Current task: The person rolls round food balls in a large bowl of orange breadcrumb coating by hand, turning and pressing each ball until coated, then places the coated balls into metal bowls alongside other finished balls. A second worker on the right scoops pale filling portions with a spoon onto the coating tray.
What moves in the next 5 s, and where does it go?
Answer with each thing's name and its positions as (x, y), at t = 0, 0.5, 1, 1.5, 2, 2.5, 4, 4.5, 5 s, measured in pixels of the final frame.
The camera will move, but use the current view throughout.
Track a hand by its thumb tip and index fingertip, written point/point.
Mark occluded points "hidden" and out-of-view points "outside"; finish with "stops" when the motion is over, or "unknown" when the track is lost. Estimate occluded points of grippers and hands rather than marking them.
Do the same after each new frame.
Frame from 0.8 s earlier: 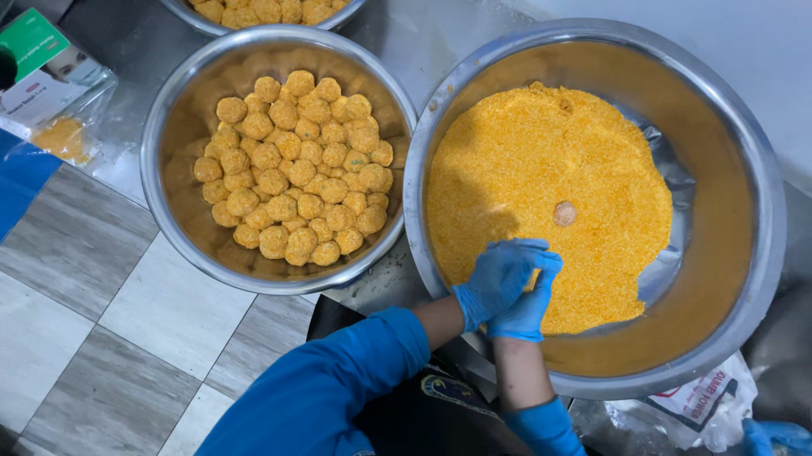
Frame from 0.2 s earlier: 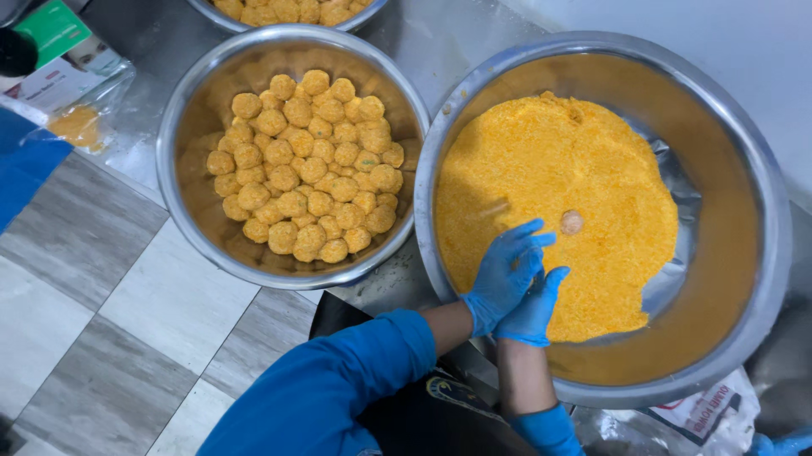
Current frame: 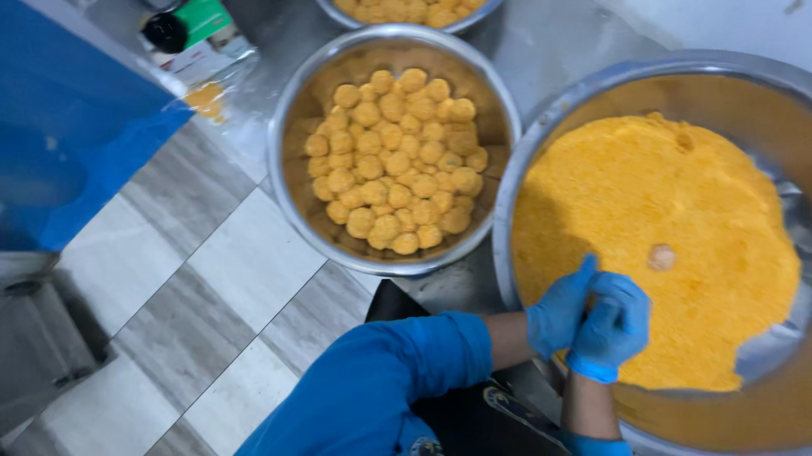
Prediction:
breadcrumb-coated food ball: hidden (580, 274) (348, 197) hidden hidden hidden hidden hidden hidden
round ball of pale filling: (661, 257) (661, 257) (661, 257) (661, 257) (661, 256) (687, 242) (619, 314) (616, 301) hidden
left hand: (593, 252)/(610, 278) (608, 283)/(603, 244) (351, 158)/(360, 172) (592, 260)/(581, 237) (653, 251)/(648, 243) (638, 228)/(626, 224) (638, 280)/(645, 293) (644, 282)/(651, 294) (610, 258)/(640, 287)
right hand: (607, 298)/(597, 291) (608, 285)/(597, 271) (611, 269)/(591, 268) (582, 282)/(617, 273) (690, 272)/(677, 252) (690, 223)/(704, 236) (653, 321)/(629, 288) (643, 297)/(615, 275) (645, 307)/(630, 291)

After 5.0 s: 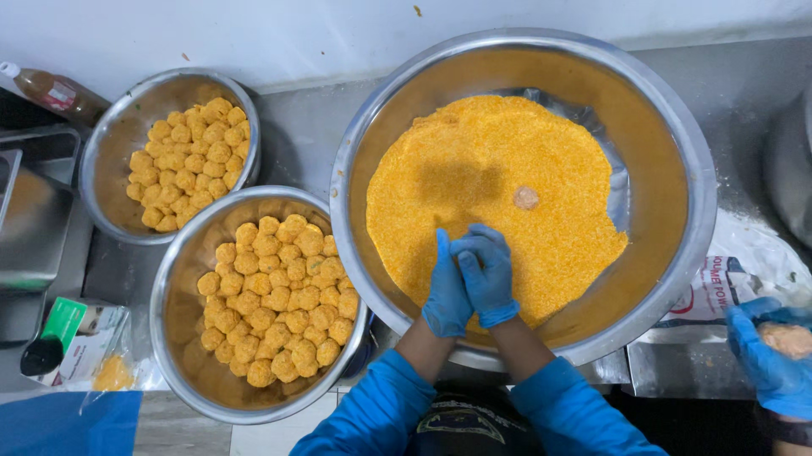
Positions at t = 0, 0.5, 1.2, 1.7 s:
left hand: (442, 235)/(478, 236) (435, 245)/(469, 239) (459, 239)/(475, 227) (453, 233)/(488, 253)
right hand: (458, 258)/(457, 250) (456, 253)/(451, 255) (525, 250)/(492, 233) (527, 247)/(490, 242)

